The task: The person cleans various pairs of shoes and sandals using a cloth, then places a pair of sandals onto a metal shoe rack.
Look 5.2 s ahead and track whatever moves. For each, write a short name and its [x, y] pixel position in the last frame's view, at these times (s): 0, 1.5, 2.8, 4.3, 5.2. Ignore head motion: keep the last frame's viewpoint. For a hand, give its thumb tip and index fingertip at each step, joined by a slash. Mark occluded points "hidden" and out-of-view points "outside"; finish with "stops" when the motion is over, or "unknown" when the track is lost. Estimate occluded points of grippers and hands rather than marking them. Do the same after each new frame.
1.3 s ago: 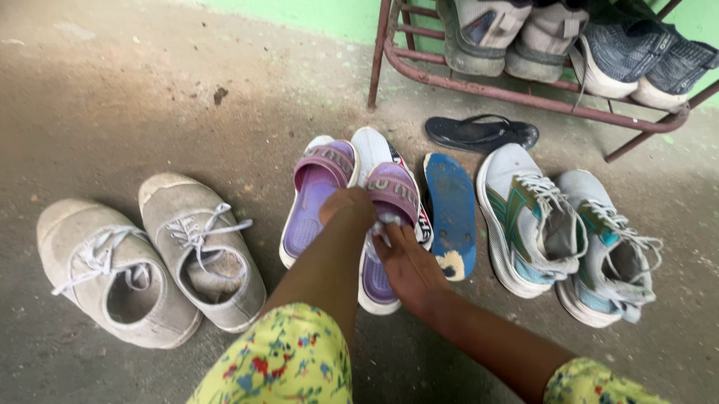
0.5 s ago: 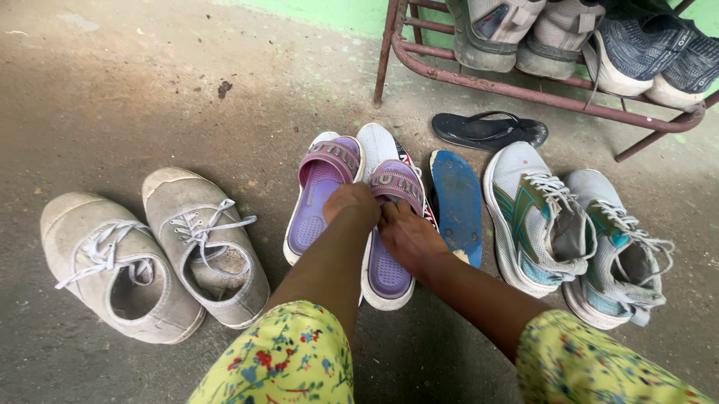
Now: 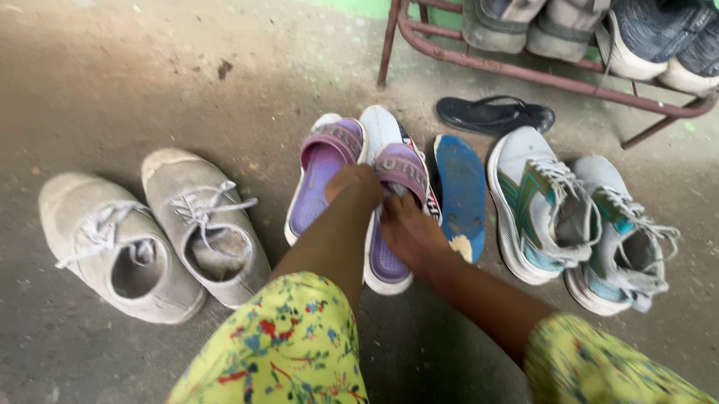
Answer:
crumpled pale wiping cloth: [393, 189] [394, 190] [384, 245] hidden [389, 234]
right hand: [388, 226]/[391, 218] [393, 232]/[394, 217] [396, 256]/[386, 251] [396, 225]/[385, 199] [409, 274]/[377, 251]

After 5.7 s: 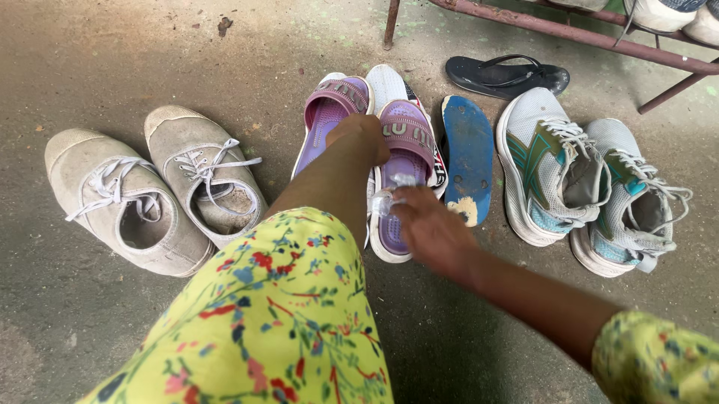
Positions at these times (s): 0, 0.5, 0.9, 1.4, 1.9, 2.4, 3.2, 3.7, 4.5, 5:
purple slide sandal: [326, 126] [326, 126] [326, 126] [326, 126] [326, 126] [326, 126] [348, 123] [336, 123] [357, 95] outside
purple slide sandal: [402, 173] [400, 182] [401, 174] [406, 169] [406, 190] [407, 189] [413, 150] [412, 148] [421, 138] [493, 73]
crumpled pale wiping cloth: [390, 195] [389, 187] [389, 180] [398, 172] [413, 134] [416, 139] [440, 122] [494, 120] [528, 165] [553, 197]
left hand: [378, 153]/[372, 141] [379, 153]/[370, 144] [378, 158]/[371, 146] [381, 153]/[373, 144] [393, 164]/[379, 147] [395, 167]/[381, 129] [320, 107]/[311, 88] [352, 153]/[297, 136] [362, 147]/[313, 125] [420, 77]/[357, 57]
right hand: [409, 220]/[395, 206] [396, 179]/[398, 168] [397, 222]/[389, 193] [401, 216]/[403, 193] [423, 140]/[428, 132] [411, 147]/[419, 134] [459, 131]/[446, 113] [447, 153]/[468, 119] [418, 159]/[411, 167] [512, 99]/[523, 96]

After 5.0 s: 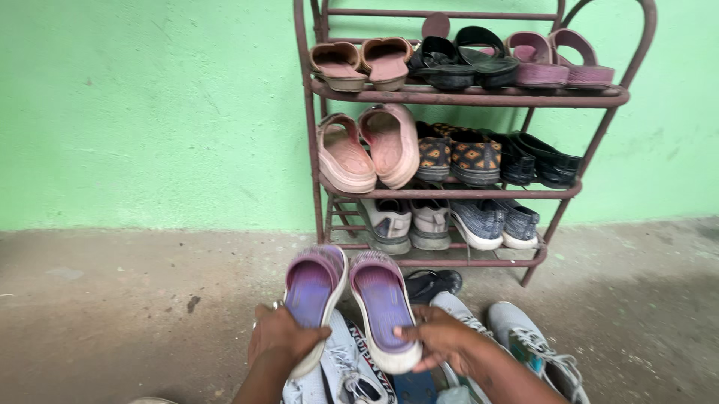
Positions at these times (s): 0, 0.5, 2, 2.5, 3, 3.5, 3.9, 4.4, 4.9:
purple slide sandal: [311, 300] [309, 256] [467, 234] [501, 205] [511, 162] [498, 160] [492, 138] [495, 135] [493, 121]
purple slide sandal: [382, 309] [375, 269] [527, 261] [581, 242] [598, 193] [578, 164] [548, 136] [527, 138] [527, 125]
left hand: [329, 332]/[284, 323] [337, 286]/[288, 283] [499, 265]/[446, 267] [536, 229]/[484, 242] [519, 175]/[480, 188] [491, 170]/[460, 168] [485, 140]/[466, 145] [492, 125]/[469, 135] [509, 149]/[481, 138]
right hand: [396, 329]/[410, 314] [392, 285]/[397, 282] [550, 277]/[554, 273] [615, 256]/[615, 253] [628, 204]/[623, 210] [605, 180]/[600, 185] [561, 146]/[561, 157] [540, 139]/[542, 155] [521, 152]/[534, 139]

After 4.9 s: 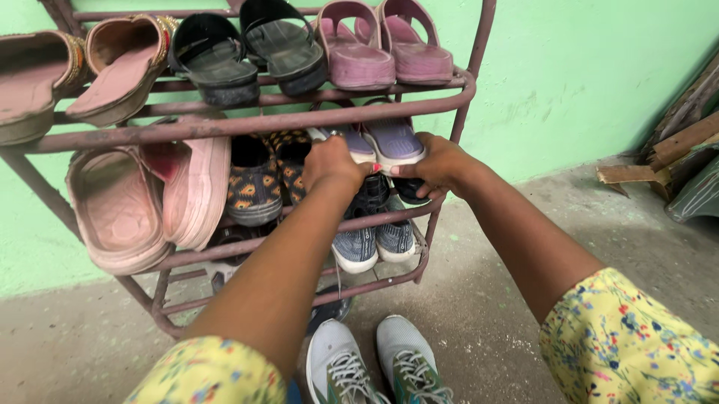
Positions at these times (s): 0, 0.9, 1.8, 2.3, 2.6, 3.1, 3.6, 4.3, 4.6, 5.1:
crumpled pale wiping cloth: hidden outside outside outside outside outside outside outside outside [321, 397]
left hand: [375, 170]/[343, 154] outside/[245, 391] outside outside outside/[226, 403] outside outside outside outside outside
right hand: [390, 172]/[408, 146] [290, 392]/[298, 376] outside/[306, 383] outside/[298, 397] outside/[297, 388] outside outside outside outside [291, 375]/[297, 350]

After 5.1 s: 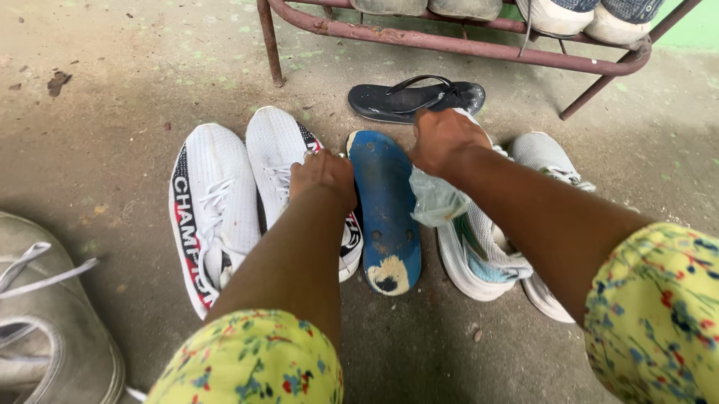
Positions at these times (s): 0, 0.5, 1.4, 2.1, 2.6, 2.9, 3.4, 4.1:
crumpled pale wiping cloth: [436, 198] [417, 144] [464, 140] [412, 380] hidden hidden [86, 372] [42, 368]
black flip-flop with blue sole: [385, 211] [385, 211] [442, 231] [222, 296] [225, 258] [237, 265] [226, 276] [225, 269]
black flip-flop: [416, 100] [418, 95] [399, 106] [311, 181] [219, 300] stops
left hand: [342, 190]/[338, 178] [348, 172]/[341, 167] [426, 188]/[404, 200] [227, 194]/[196, 208] [217, 244]/[197, 187] [225, 222]/[209, 199] [209, 245]/[217, 214] [197, 247]/[204, 214]
right hand: [417, 154]/[426, 133] [398, 134]/[397, 81] [422, 127]/[414, 119] [372, 198]/[354, 194] [322, 193]/[313, 164] [256, 128]/[270, 104] [222, 352]/[205, 311] [226, 296]/[205, 264]

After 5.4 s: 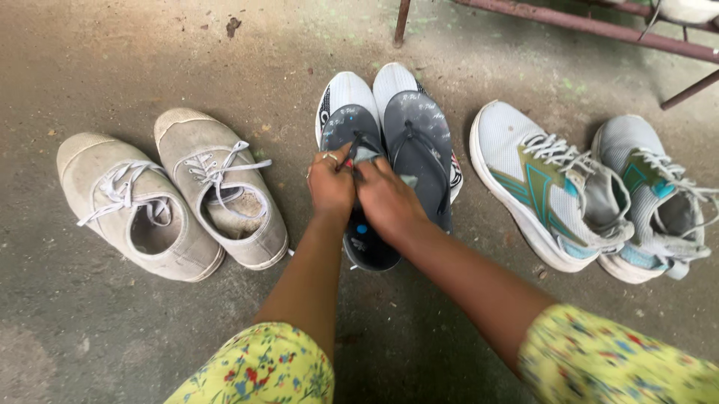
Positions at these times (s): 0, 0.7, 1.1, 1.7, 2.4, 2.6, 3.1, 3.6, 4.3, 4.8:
crumpled pale wiping cloth: [373, 164] [369, 182] [373, 215] [384, 165] [363, 150] [374, 190] [373, 153] [371, 137] [368, 150] [385, 190]
right hand: [368, 197]/[359, 185] [387, 200]/[361, 189] [395, 228]/[370, 222] [394, 178]/[376, 160] [374, 163]/[364, 152] [390, 200]/[377, 193] [385, 162]/[378, 145] [391, 144]/[380, 135] [375, 148]/[375, 121] [393, 203]/[396, 189]

